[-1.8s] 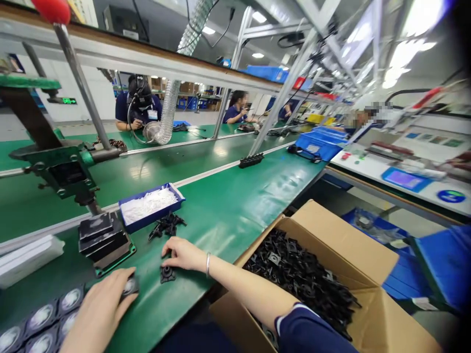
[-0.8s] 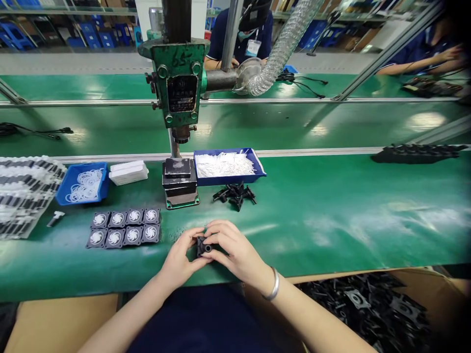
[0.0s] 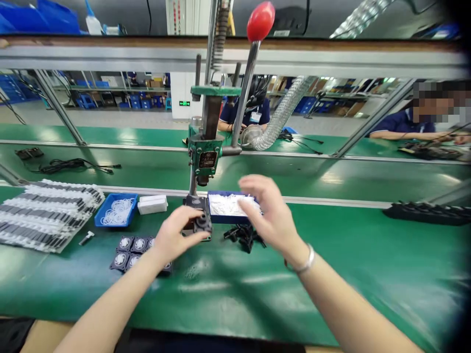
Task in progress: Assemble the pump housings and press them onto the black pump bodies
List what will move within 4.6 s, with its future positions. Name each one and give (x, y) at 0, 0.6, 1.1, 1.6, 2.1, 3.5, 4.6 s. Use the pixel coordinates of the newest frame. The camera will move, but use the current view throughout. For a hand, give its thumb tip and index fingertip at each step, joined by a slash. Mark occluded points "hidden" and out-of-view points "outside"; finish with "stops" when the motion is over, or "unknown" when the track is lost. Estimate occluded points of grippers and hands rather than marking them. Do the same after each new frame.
black pump body with white impeller: (200, 228) (198, 199) (196, 198) (224, 251) (312, 249) stops
black pump housing with nozzle: (202, 223) (199, 193) (198, 193) (231, 251) (319, 243) stops
black pump body with white impeller: (166, 267) (166, 267) (166, 267) (166, 267) (169, 266) (209, 293) (210, 282)
black pump housing with nozzle: hidden hidden hidden hidden hidden (216, 286) (211, 277)
press lever with red knob: (261, 22) (357, 135) (340, 96) (260, 31) stops
left hand: (207, 235)/(203, 219) (202, 202)/(198, 192) (203, 200)/(199, 191) (227, 259)/(224, 236) (168, 265)/(178, 246) (215, 300)/(211, 267) (212, 287)/(212, 264)
right hand: (238, 202)/(239, 187) (273, 139)/(400, 79) (272, 133)/(399, 46) (223, 254)/(231, 241) (299, 237)/(318, 232) (216, 295)/(217, 285) (219, 290)/(215, 266)

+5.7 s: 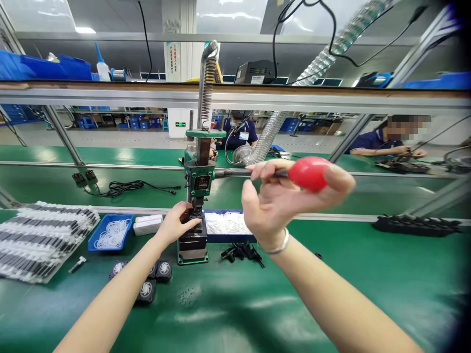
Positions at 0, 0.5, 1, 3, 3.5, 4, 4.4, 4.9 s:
black pump body with white impeller: (305, 264) (305, 264) (316, 259) (382, 220) (382, 220) (382, 220) hidden hidden
black pump housing with nozzle: (319, 256) (319, 256) (319, 253) (384, 214) (383, 214) (381, 213) hidden hidden
black pump body with white impeller: (193, 218) (230, 251) (303, 263) (372, 219) (373, 220) (373, 220) hidden hidden
black pump housing with nozzle: (195, 212) (234, 247) (308, 259) (374, 214) (374, 214) (374, 214) hidden hidden
black pump body with white impeller: (164, 270) (164, 270) (164, 270) (164, 270) (164, 270) (164, 270) (164, 270) (179, 280)
black pump housing with nozzle: hidden hidden hidden hidden hidden hidden (261, 255) (229, 297)
press lever with red knob: (311, 174) (230, 75) (230, 75) hidden hidden hidden hidden hidden
left hand: (199, 219)/(194, 210) (229, 253)/(225, 240) (261, 309)/(271, 297) unknown
right hand: (254, 171)/(314, 153) (220, 263)/(232, 238) (299, 266)/(307, 264) (367, 218)/(381, 221) unknown

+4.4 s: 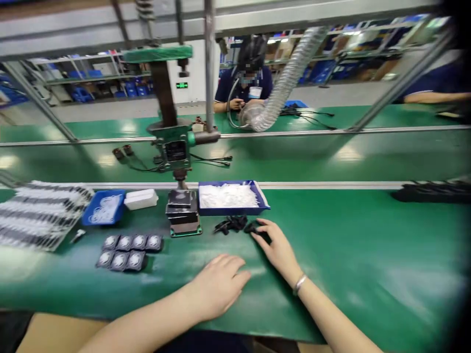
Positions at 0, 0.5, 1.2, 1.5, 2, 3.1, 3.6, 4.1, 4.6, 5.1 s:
black pump body with white impeller: (154, 242) (167, 253) (198, 283) (196, 284) (195, 286) (176, 191) (177, 194) (174, 196) (204, 241) (283, 239)
black pump housing with nozzle: (254, 228) (215, 269) (202, 279) (197, 282) (198, 284) (175, 186) (176, 188) (173, 191) (207, 241) (292, 235)
press lever with red knob: hidden hidden hidden hidden hidden outside (351, 124) (331, 40) outside hidden
left hand: (235, 286)/(245, 275) (168, 260)/(177, 244) (207, 300)/(201, 266) (206, 297)/(201, 267) (202, 298)/(201, 270) (182, 197)/(177, 184) (184, 198)/(179, 186) (182, 199)/(177, 188) (208, 249)/(205, 235) (142, 268)/(142, 240)
right hand: (254, 234)/(256, 232) (219, 261)/(220, 256) (204, 284)/(205, 278) (195, 290)/(195, 283) (195, 292)/(196, 284) (175, 29)/outside unknown

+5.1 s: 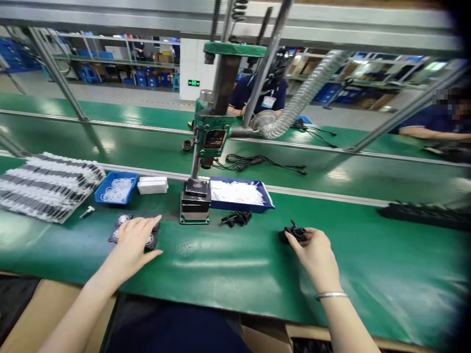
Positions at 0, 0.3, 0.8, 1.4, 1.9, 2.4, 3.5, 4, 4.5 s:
black pump body with white impeller: (149, 239) (152, 239) (202, 264) (204, 265) (202, 262) (202, 262) (199, 180) (200, 179) hidden
black pump housing with nozzle: hidden hidden (219, 247) (212, 250) (206, 252) (205, 251) (201, 172) (204, 172) hidden
press lever with red knob: hidden hidden hidden hidden hidden hidden hidden (372, 117) (280, 16)
left hand: (157, 244)/(161, 218) (151, 242)/(160, 228) (206, 273)/(205, 246) (209, 277)/(205, 249) (207, 275)/(205, 249) (209, 274)/(207, 250) (208, 185)/(202, 173) (207, 183)/(202, 172) unknown
right hand: (289, 231)/(304, 231) (260, 225)/(257, 217) (224, 240)/(225, 239) (212, 262)/(215, 257) (204, 267)/(205, 259) (203, 269)/(204, 261) unknown

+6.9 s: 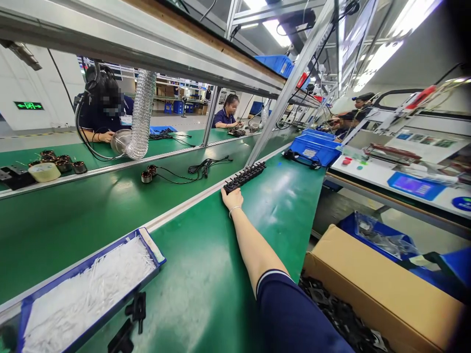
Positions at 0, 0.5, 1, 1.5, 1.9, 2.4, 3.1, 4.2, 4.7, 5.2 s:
black pump housing with nozzle: (138, 309) (138, 309) (138, 309) (134, 313) (155, 328) outside hidden hidden outside outside

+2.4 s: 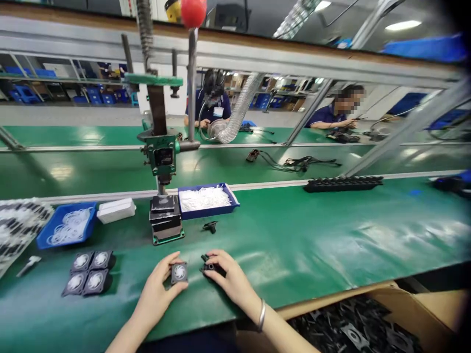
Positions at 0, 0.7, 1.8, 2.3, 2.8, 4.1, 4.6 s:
black pump body with white impeller: (179, 273) (180, 276) (163, 237) (160, 197) (161, 197) (224, 229) (264, 222)
black pump housing with nozzle: (210, 265) (187, 276) (170, 229) (164, 190) (165, 190) (233, 226) (270, 217)
press lever with red knob: (193, 10) (193, 10) (193, 10) (222, 0) (281, 129) hidden hidden
left hand: (182, 277)/(180, 253) (188, 288)/(181, 259) (172, 244)/(170, 226) (170, 200)/(164, 188) (170, 200)/(164, 189) (170, 264)/(155, 234) (101, 285)/(112, 261)
right hand: (207, 269)/(207, 266) (182, 281)/(186, 275) (189, 233)/(187, 219) (179, 52)/outside (206, 130)/(292, 66) (226, 231)/(239, 225) (230, 223)/(230, 214)

